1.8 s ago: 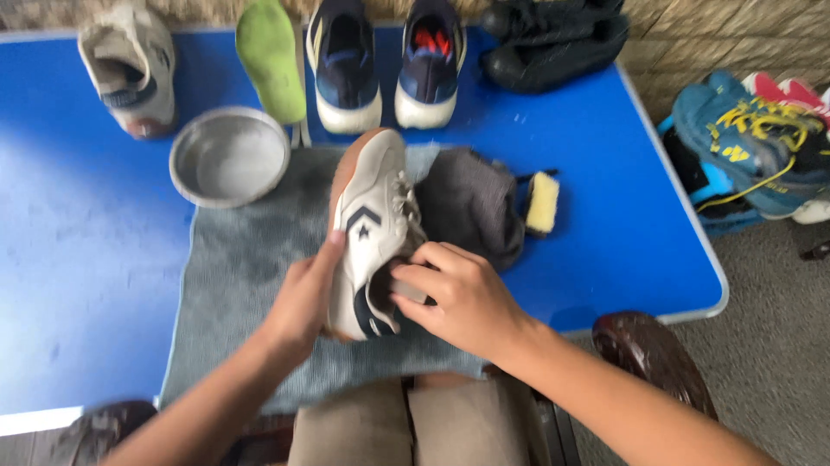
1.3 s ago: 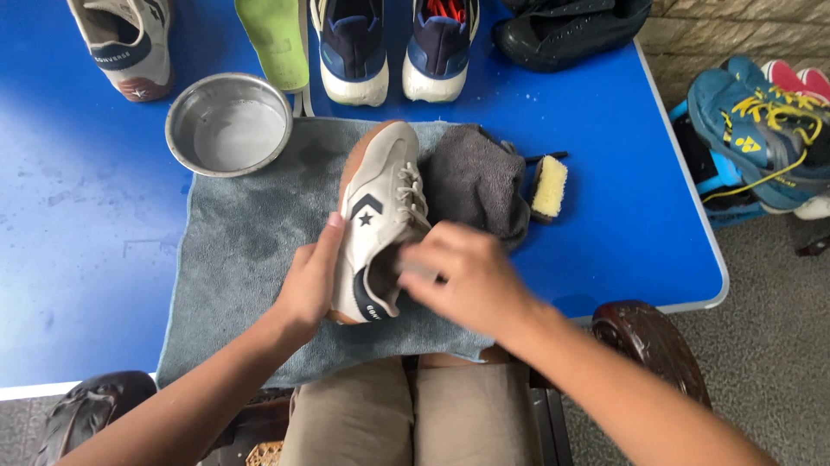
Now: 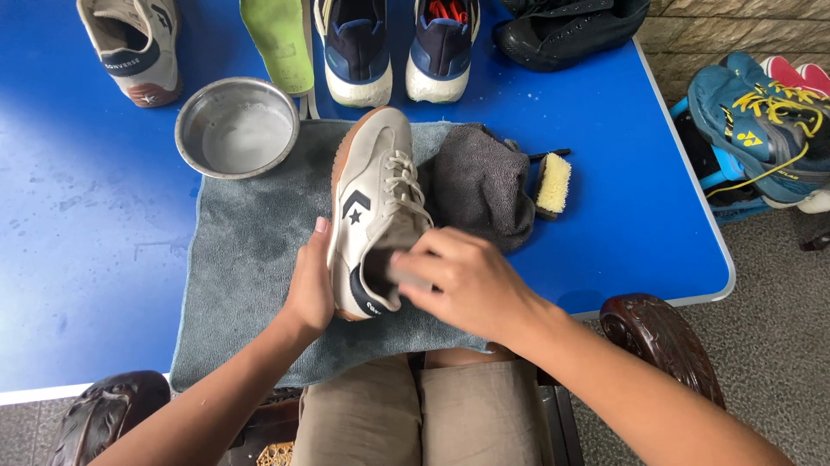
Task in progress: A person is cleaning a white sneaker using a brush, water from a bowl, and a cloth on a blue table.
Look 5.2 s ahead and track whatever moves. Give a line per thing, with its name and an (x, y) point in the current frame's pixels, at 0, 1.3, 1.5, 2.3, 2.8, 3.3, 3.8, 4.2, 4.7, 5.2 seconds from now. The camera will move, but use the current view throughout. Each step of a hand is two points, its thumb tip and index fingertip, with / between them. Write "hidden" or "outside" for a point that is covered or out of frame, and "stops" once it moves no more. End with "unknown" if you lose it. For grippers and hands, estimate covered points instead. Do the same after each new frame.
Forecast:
white sneaker with black star logo: (373, 214) (389, 196) (384, 186) (377, 194) (374, 193) (371, 189) (355, 229) (325, 203) (331, 232) (361, 241)
wooden scrub brush: (412, 273) (424, 294) (423, 292) (413, 292) (415, 291) (422, 270) (417, 318) (401, 275) (431, 261) (402, 292)
left hand: (350, 194)/(382, 233) (332, 201)/(349, 258) (325, 196)/(336, 256) (322, 197)/(340, 256) (335, 197)/(351, 254) (344, 196)/(377, 227) (311, 212)/(375, 202) (268, 194)/(326, 190) (269, 194)/(338, 220) (346, 193)/(383, 233)
right hand: (400, 283)/(392, 270) (410, 304)/(398, 284) (400, 299)/(393, 284) (402, 306)/(395, 286) (404, 307)/(392, 285) (420, 289)/(413, 265) (411, 335)/(399, 309) (413, 296)/(408, 273) (424, 276)/(417, 257) (403, 300)/(398, 283)

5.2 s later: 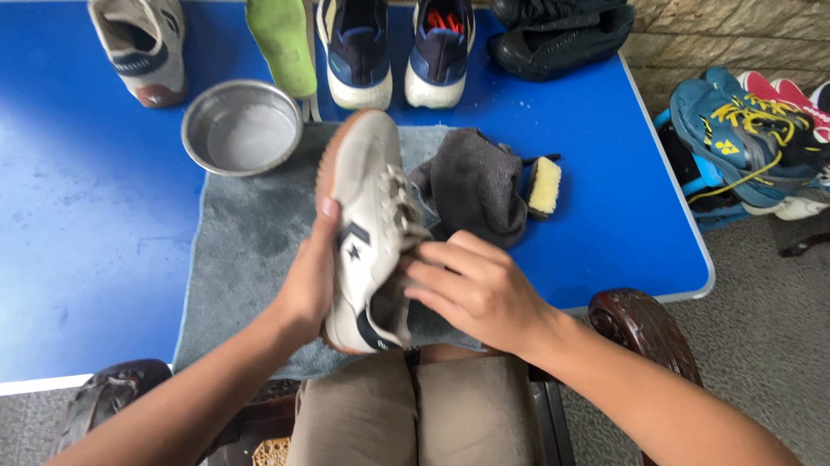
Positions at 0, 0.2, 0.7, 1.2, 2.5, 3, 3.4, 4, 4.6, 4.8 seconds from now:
white sneaker with black star logo: (366, 233) (374, 236) (360, 215) (354, 212) (352, 210) (343, 211) (368, 208) (352, 204) (379, 221) (347, 193)
wooden scrub brush: (405, 280) (397, 306) (395, 302) (394, 289) (421, 280) (394, 303) (424, 282) (413, 299) (415, 326) (393, 305)
left hand: (355, 185)/(385, 227) (356, 193)/(380, 241) (329, 180)/(363, 238) (318, 195)/(346, 237) (308, 244)/(303, 283) (303, 214)/(320, 260) (331, 221)/(321, 270) (307, 216)/(323, 261) (333, 227)/(343, 274) (303, 211)/(318, 259)
right hand: (406, 287)/(401, 271) (389, 320)/(385, 311) (387, 315)/(383, 302) (396, 298)/(393, 293) (421, 299)/(416, 275) (411, 323)/(392, 298) (417, 302)/(439, 298) (427, 298)/(408, 283) (404, 303)/(388, 302) (402, 307)/(387, 297)

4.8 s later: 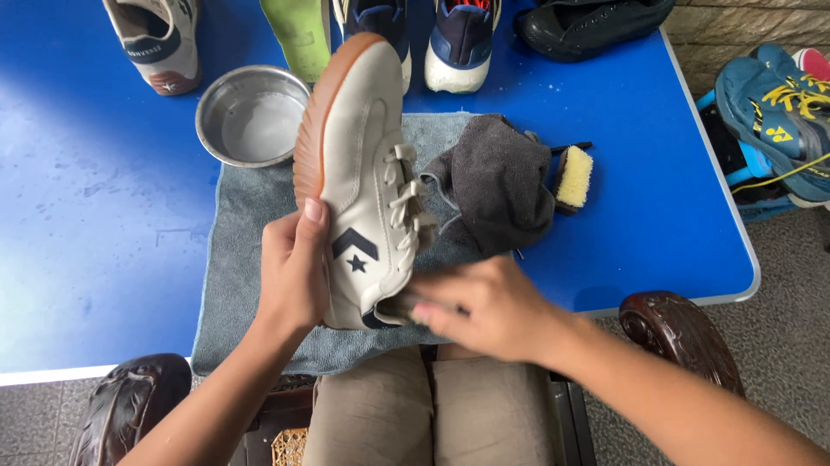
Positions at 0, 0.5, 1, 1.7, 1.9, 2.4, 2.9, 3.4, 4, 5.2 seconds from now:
white sneaker with black star logo: (361, 188) (372, 196) (361, 195) (371, 205) (377, 213) (346, 204) (349, 219) (366, 237) (377, 235) (383, 229)
wooden scrub brush: (407, 308) (413, 323) (392, 317) (408, 333) (414, 323) (422, 285) (425, 263) (426, 278) (408, 287) (432, 264)
left hand: (315, 207)/(330, 256) (318, 213)/(337, 260) (310, 196)/(322, 254) (322, 204)/(340, 264) (348, 230)/(344, 278) (293, 173)/(331, 165) (294, 183)/(357, 211) (334, 195)/(360, 267) (354, 186)/(374, 255) (356, 187)/(355, 262)
right hand: (417, 311)/(401, 298) (401, 318)/(409, 322) (394, 326)/(391, 311) (406, 309)/(416, 339) (415, 296)/(428, 320) (449, 262)/(418, 269) (439, 285)/(428, 243) (416, 300)/(425, 241) (405, 304)/(424, 285) (423, 283)/(441, 265)

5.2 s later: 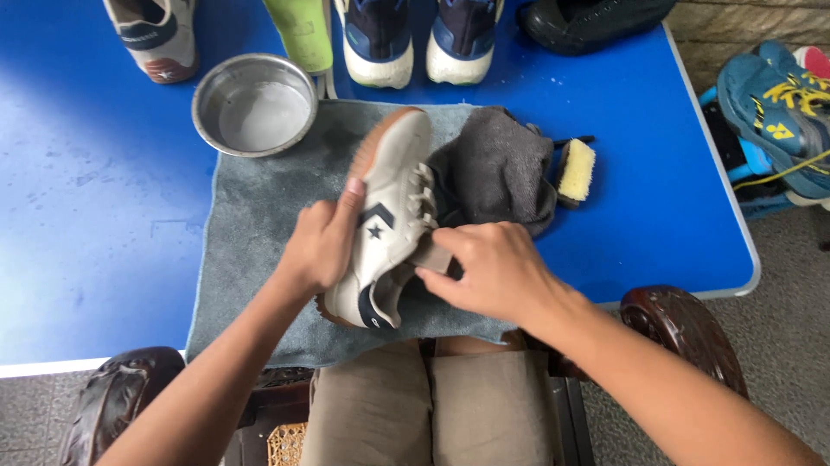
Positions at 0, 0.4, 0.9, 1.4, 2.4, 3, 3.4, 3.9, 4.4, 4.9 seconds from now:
white sneaker with black star logo: (384, 220) (379, 217) (373, 216) (372, 214) (341, 193) (376, 211) (384, 223) (385, 227) (401, 247) (385, 233)
wooden scrub brush: (434, 256) (408, 288) (412, 281) (418, 273) (526, 164) (438, 263) (485, 242) (443, 276) (435, 320) (439, 274)
left hand: (357, 176)/(355, 254) (337, 177)/(345, 247) (327, 174)/(345, 242) (320, 169)/(345, 238) (269, 155)/(333, 228) (339, 186)/(341, 259) (344, 192)/(354, 258) (352, 176)/(386, 243) (346, 207)/(386, 227) (339, 190)/(381, 245)
right hand: (425, 275)/(443, 257) (400, 305)/(416, 293) (401, 298)/(416, 293) (409, 295)/(428, 284) (531, 190)/(547, 160) (439, 284)/(444, 247) (500, 256)/(506, 212) (458, 298)/(442, 255) (429, 346)/(434, 305) (424, 286)/(445, 259)

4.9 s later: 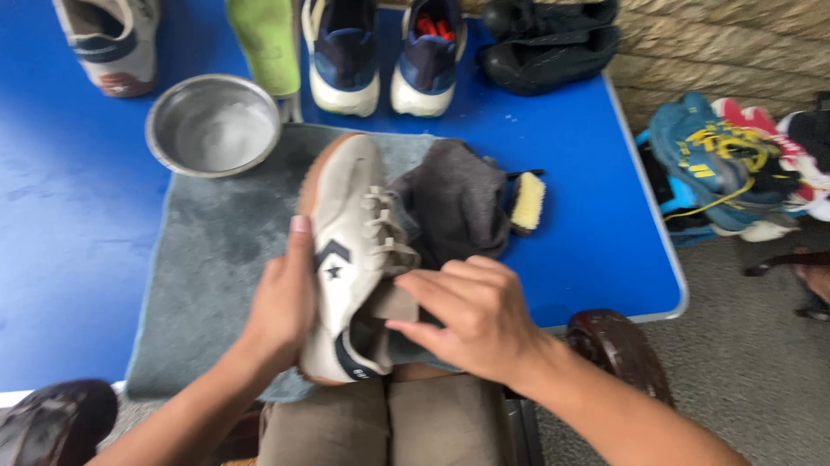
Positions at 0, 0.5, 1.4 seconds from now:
white sneaker with black star logo: (346, 259) (343, 257) (351, 242)
wooden scrub brush: (397, 302) (385, 317) (390, 297)
left hand: (301, 217)/(342, 270) (294, 209)/(325, 280) (304, 197)/(291, 262)
right hand: (383, 313)/(403, 286) (381, 331)/(396, 302) (382, 316)/(387, 274)

